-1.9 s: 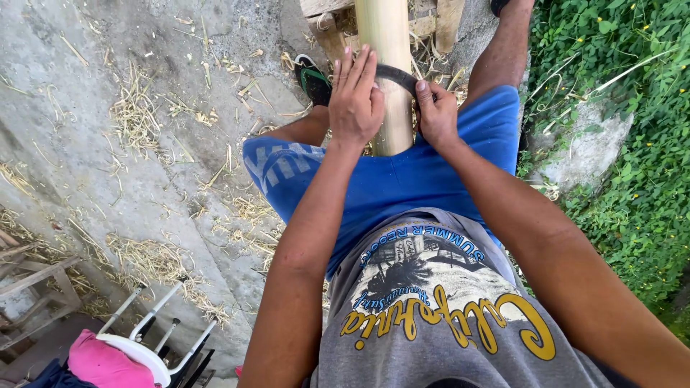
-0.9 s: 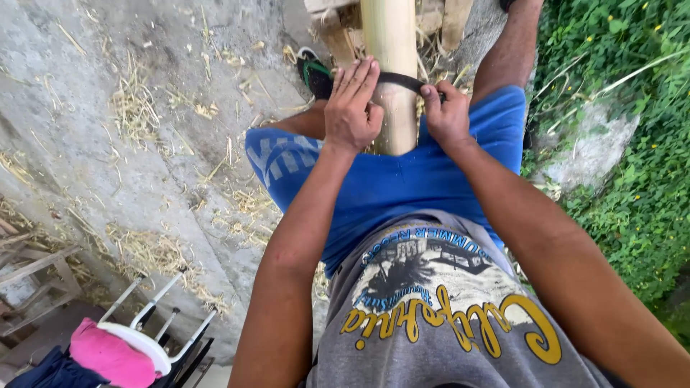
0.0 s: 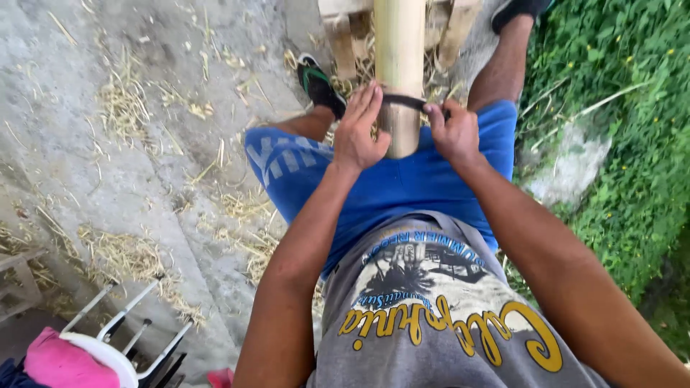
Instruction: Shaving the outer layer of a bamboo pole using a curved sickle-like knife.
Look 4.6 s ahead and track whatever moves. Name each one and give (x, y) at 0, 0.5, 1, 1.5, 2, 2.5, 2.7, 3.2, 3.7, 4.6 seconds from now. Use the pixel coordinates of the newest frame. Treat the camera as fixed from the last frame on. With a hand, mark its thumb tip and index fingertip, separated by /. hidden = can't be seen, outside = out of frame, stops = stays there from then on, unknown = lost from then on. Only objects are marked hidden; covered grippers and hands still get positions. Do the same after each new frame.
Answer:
curved sickle knife: (413, 103) (410, 91) (411, 130) (409, 77) (405, 108) (404, 142) (424, 86) (470, 116) (560, 124) (542, 13)
bamboo pole: (400, 65) (400, 65) (400, 65) (400, 65) (400, 65) (400, 65) (400, 65) (370, 75) (392, 84) (409, 4)
left hand: (379, 127)/(375, 81) (380, 123)/(372, 79) (383, 153)/(376, 112) (379, 155)/(375, 127) (382, 162)/(380, 135) (368, 135)/(356, 106) (381, 140)/(369, 123) (409, 84)/(369, 61) (407, 129)/(411, 117) (449, 78)/(390, 59)
right hand: (428, 98)/(439, 111) (423, 94)/(438, 105) (425, 128)/(437, 138) (422, 93)/(438, 109) (422, 103)/(436, 110) (414, 142)/(434, 149) (438, 105)/(440, 128) (492, 139)/(468, 160) (581, 160)/(530, 172) (562, 32)/(526, 59)

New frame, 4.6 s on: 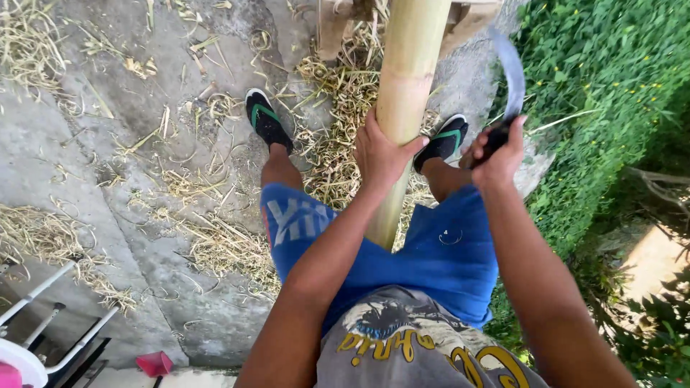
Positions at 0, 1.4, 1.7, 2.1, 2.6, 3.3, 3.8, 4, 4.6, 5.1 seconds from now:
curved sickle knife: (515, 95) (423, 121) (415, 170) (408, 162) (406, 186) (401, 191) (408, 174) (406, 192) (479, 146) (394, 193)
bamboo pole: (405, 92) (394, 138) stops
left hand: (426, 143)/(371, 107) (382, 125)/(370, 99) (379, 164)/(378, 161) (374, 157)/(371, 155) (374, 184)/(372, 185) (370, 188)/(365, 189) (375, 170)/(373, 173) (371, 200)/(372, 192) (390, 225)/(384, 222) (367, 171)/(372, 184)
right hand: (528, 119)/(493, 132) (435, 129)/(447, 138) (424, 173)/(436, 180) (419, 165)/(426, 166) (415, 187)/(426, 192) (408, 192)/(422, 197) (417, 177)/(428, 183) (417, 191)/(422, 195) (473, 158)/(468, 165) (419, 206)/(415, 194)

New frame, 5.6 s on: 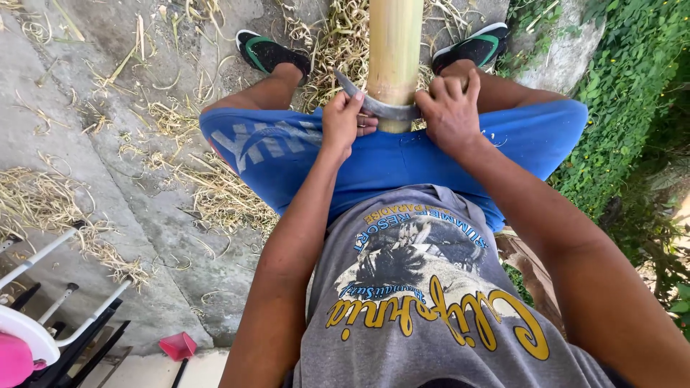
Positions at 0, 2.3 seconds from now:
right hand: (429, 108)/(423, 100) outside

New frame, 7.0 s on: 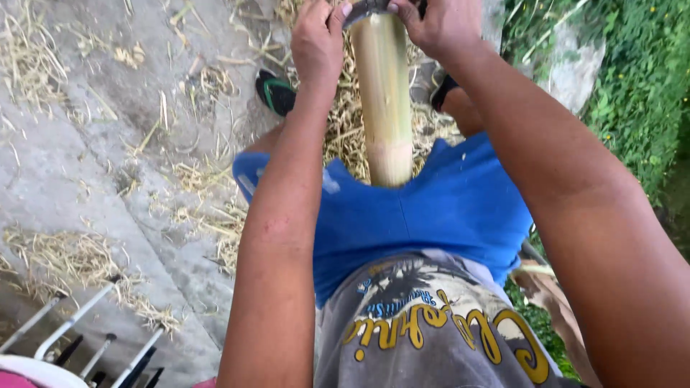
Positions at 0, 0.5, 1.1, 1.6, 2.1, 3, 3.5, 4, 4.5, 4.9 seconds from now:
curved sickle knife: (377, 5) (388, 113) (388, 61) (389, 82) (387, 148) (567, 95) (573, 75) (574, 76) (576, 74) (579, 73)
bamboo pole: (385, 92) (385, 92) (385, 92) (385, 92) (385, 92) (377, 56) (366, 53) (368, 34) (373, 29) (380, 27)
left hand: (343, 6)/(333, 17) (359, 119)/(349, 125) (358, 65)/(349, 66) (359, 86)/(347, 89) (360, 156)/(351, 161) (406, 64)/(361, 56) (381, 69)/(335, 36) (376, 68)/(352, 60) (394, 69)/(346, 64) (409, 79)/(349, 70)
right hand: (397, 9)/outside (398, 117)/(417, 115) (397, 63)/(419, 71) (398, 83)/(416, 86) (397, 144)/(413, 144) (584, 118)/(549, 137) (584, 102)/(552, 122) (580, 102)/(553, 123) (584, 103)/(556, 122) (582, 104)/(549, 121)

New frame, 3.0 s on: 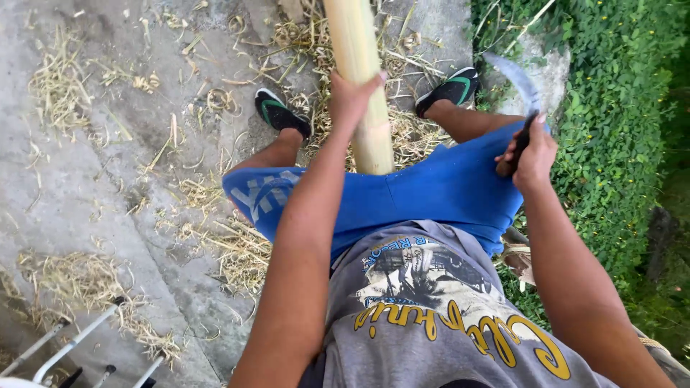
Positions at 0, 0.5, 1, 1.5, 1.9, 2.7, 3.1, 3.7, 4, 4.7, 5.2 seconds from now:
curved sickle knife: (529, 95) (535, 79) (535, 79) (537, 78) (537, 76) (490, 107) (502, 45) (381, 81) (372, 106) (369, 80) hidden
bamboo pole: (358, 67) (348, 64) (350, 49) (353, 44) (358, 41) (359, 60) (354, 56) (355, 50) (352, 49) (354, 55) (354, 55)
left hand: (385, 74)/(346, 71) (363, 80)/(321, 53) (359, 79)/(338, 75) (374, 79)/(332, 78) (388, 86)/(335, 82) (400, 150)/(364, 143) (391, 132)/(345, 130) stops
right hand: (546, 114)/(519, 134) (547, 101)/(521, 122) (543, 102)/(522, 122) (547, 102)/(525, 121) (543, 102)/(517, 119) (503, 119)/(487, 138) (476, 98)/(492, 82) (410, 95)/(405, 83) (402, 108)/(391, 89) (378, 82)/(400, 56) unknown

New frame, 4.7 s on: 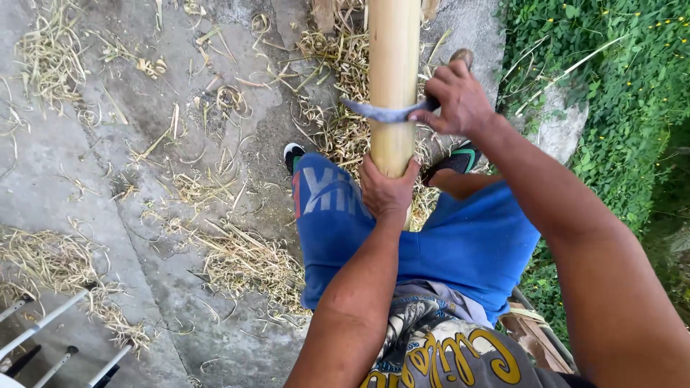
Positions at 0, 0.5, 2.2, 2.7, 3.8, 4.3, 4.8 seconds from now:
curved sickle knife: (401, 115) hidden hidden (417, 8) (413, 83) (417, 25) hidden
bamboo pole: (394, 92) (392, 94) (401, 82) (402, 80) (404, 63) (408, 72) (410, 66)

